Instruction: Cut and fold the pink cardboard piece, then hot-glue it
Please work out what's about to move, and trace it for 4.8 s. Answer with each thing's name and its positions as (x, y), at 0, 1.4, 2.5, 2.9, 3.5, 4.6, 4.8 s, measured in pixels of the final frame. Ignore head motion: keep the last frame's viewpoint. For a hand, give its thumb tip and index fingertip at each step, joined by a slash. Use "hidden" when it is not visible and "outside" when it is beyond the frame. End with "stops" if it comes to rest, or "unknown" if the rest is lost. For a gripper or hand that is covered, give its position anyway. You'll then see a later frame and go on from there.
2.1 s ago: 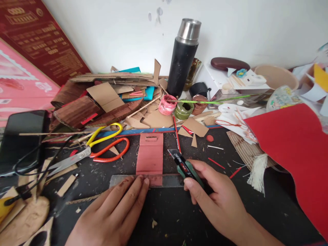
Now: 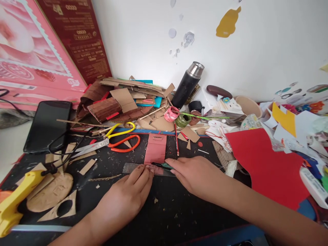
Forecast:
left hand: (142, 184)/(154, 173) (140, 183)/(153, 172) (136, 184)/(153, 172) stops
right hand: (175, 170)/(169, 166) (179, 173)/(166, 164) (184, 172)/(170, 164) (181, 172)/(170, 166) (185, 173)/(170, 165) (183, 171)/(168, 164) (183, 170)/(169, 164)

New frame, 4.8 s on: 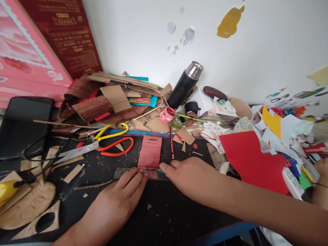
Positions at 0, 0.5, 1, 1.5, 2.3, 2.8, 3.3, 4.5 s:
green and black utility knife: (159, 170) (157, 170) (159, 170) (159, 170) (165, 170) (164, 170) (163, 170) (166, 170)
right hand: (178, 174)/(164, 168) (174, 175)/(164, 170) (178, 175)/(164, 168) (178, 178)/(165, 168) (179, 172)/(170, 168) stops

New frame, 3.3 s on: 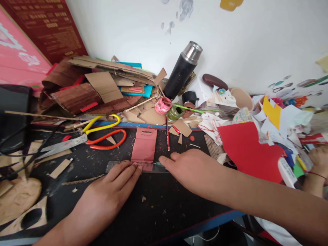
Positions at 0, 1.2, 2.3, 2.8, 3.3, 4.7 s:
green and black utility knife: (158, 163) (161, 163) (154, 164) (159, 164) (155, 163) (150, 164)
right hand: (179, 168)/(164, 161) (176, 167)/(166, 161) (174, 170)/(162, 161) (179, 169)/(164, 161) (169, 167)/(160, 163) (168, 170)/(155, 161)

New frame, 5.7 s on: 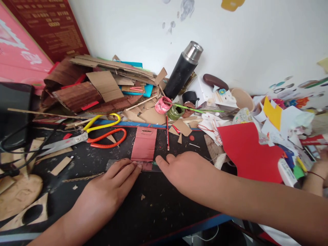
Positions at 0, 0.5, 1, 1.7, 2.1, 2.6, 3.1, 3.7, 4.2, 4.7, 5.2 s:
pink cardboard piece: (143, 148) (144, 148) (144, 150) (144, 150) (144, 150) (144, 149) (144, 149) (143, 148) (145, 149) (146, 150) (151, 155)
metal ruler: (142, 166) (143, 167) (144, 172) (145, 174) (145, 174) (144, 173) (144, 172) (144, 172) (145, 174) (146, 173) (149, 176)
green and black utility knife: (155, 163) (158, 165) (176, 158) (174, 160) (170, 157) (167, 167) (164, 165) (156, 164) (162, 168) (169, 170) (182, 169)
left hand: (126, 181)/(140, 167) (128, 182)/(140, 168) (130, 184)/(142, 174) (138, 183)/(145, 174) (136, 182)/(145, 173) (135, 182)/(146, 173) (135, 184)/(144, 173) (135, 185)/(144, 173) (135, 183)/(145, 173) (140, 178)/(141, 164) (144, 183)/(146, 166)
right hand: (174, 169)/(160, 159) (166, 171)/(159, 164) (174, 155)/(168, 152) (175, 157)/(167, 152) (170, 161)/(162, 153) (171, 172)/(162, 165) (169, 170)/(164, 163) (173, 169)/(164, 165) (168, 174)/(163, 166) (170, 175)/(163, 168) (182, 165)/(173, 162)

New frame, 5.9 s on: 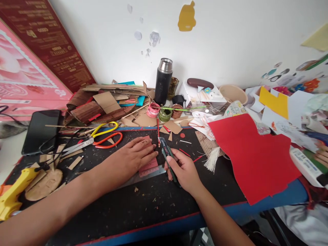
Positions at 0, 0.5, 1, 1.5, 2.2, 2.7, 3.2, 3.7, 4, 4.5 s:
pink cardboard piece: (147, 159) (138, 151) (135, 152) (135, 152) (134, 159) (128, 156) stops
metal ruler: (138, 178) (138, 178) (139, 174) (139, 165) (141, 167) (139, 163) (144, 161) (143, 158) stops
green and black utility knife: (169, 158) (167, 159) (167, 159) (172, 155) (170, 158) (174, 156) (176, 154) (172, 153) stops
left hand: (144, 162)/(159, 156) (140, 161)/(142, 144) (133, 176)/(132, 177) (129, 171)/(132, 164) (127, 163)/(136, 162) (126, 169)/(133, 165) (133, 170)/(143, 163) (133, 171)/(143, 163) (134, 168)/(143, 161) (134, 168)/(144, 160)
right hand: (167, 156)/(162, 154) (166, 156)/(161, 156) (165, 156)/(161, 155) (170, 152)/(166, 155) (168, 154)/(163, 153) (171, 151)/(168, 153) (174, 149)/(171, 151) (170, 151)/(168, 151) (169, 151)/(166, 153) (168, 152)/(165, 151)

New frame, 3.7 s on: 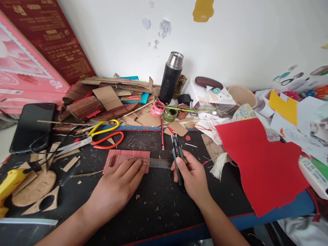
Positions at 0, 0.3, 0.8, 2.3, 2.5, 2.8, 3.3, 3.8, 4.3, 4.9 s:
green and black utility knife: (178, 159) (176, 158) (175, 159) (174, 157) (175, 156) (175, 156) (174, 156) (171, 162) (160, 158) (158, 158)
left hand: (134, 177)/(146, 167) (136, 174)/(146, 165) (135, 174)/(147, 164) (136, 171)/(146, 164) (136, 170)/(146, 163) (137, 169)/(147, 162) (137, 173)/(147, 164) stops
right hand: (177, 156)/(173, 156) (175, 157)/(171, 157) (174, 158)/(170, 155) (173, 159)/(169, 156) (174, 157)/(169, 156) (174, 155)/(170, 156) (174, 156)/(169, 156) (170, 164)/(164, 158) (164, 164)/(160, 159) (164, 163)/(161, 159)

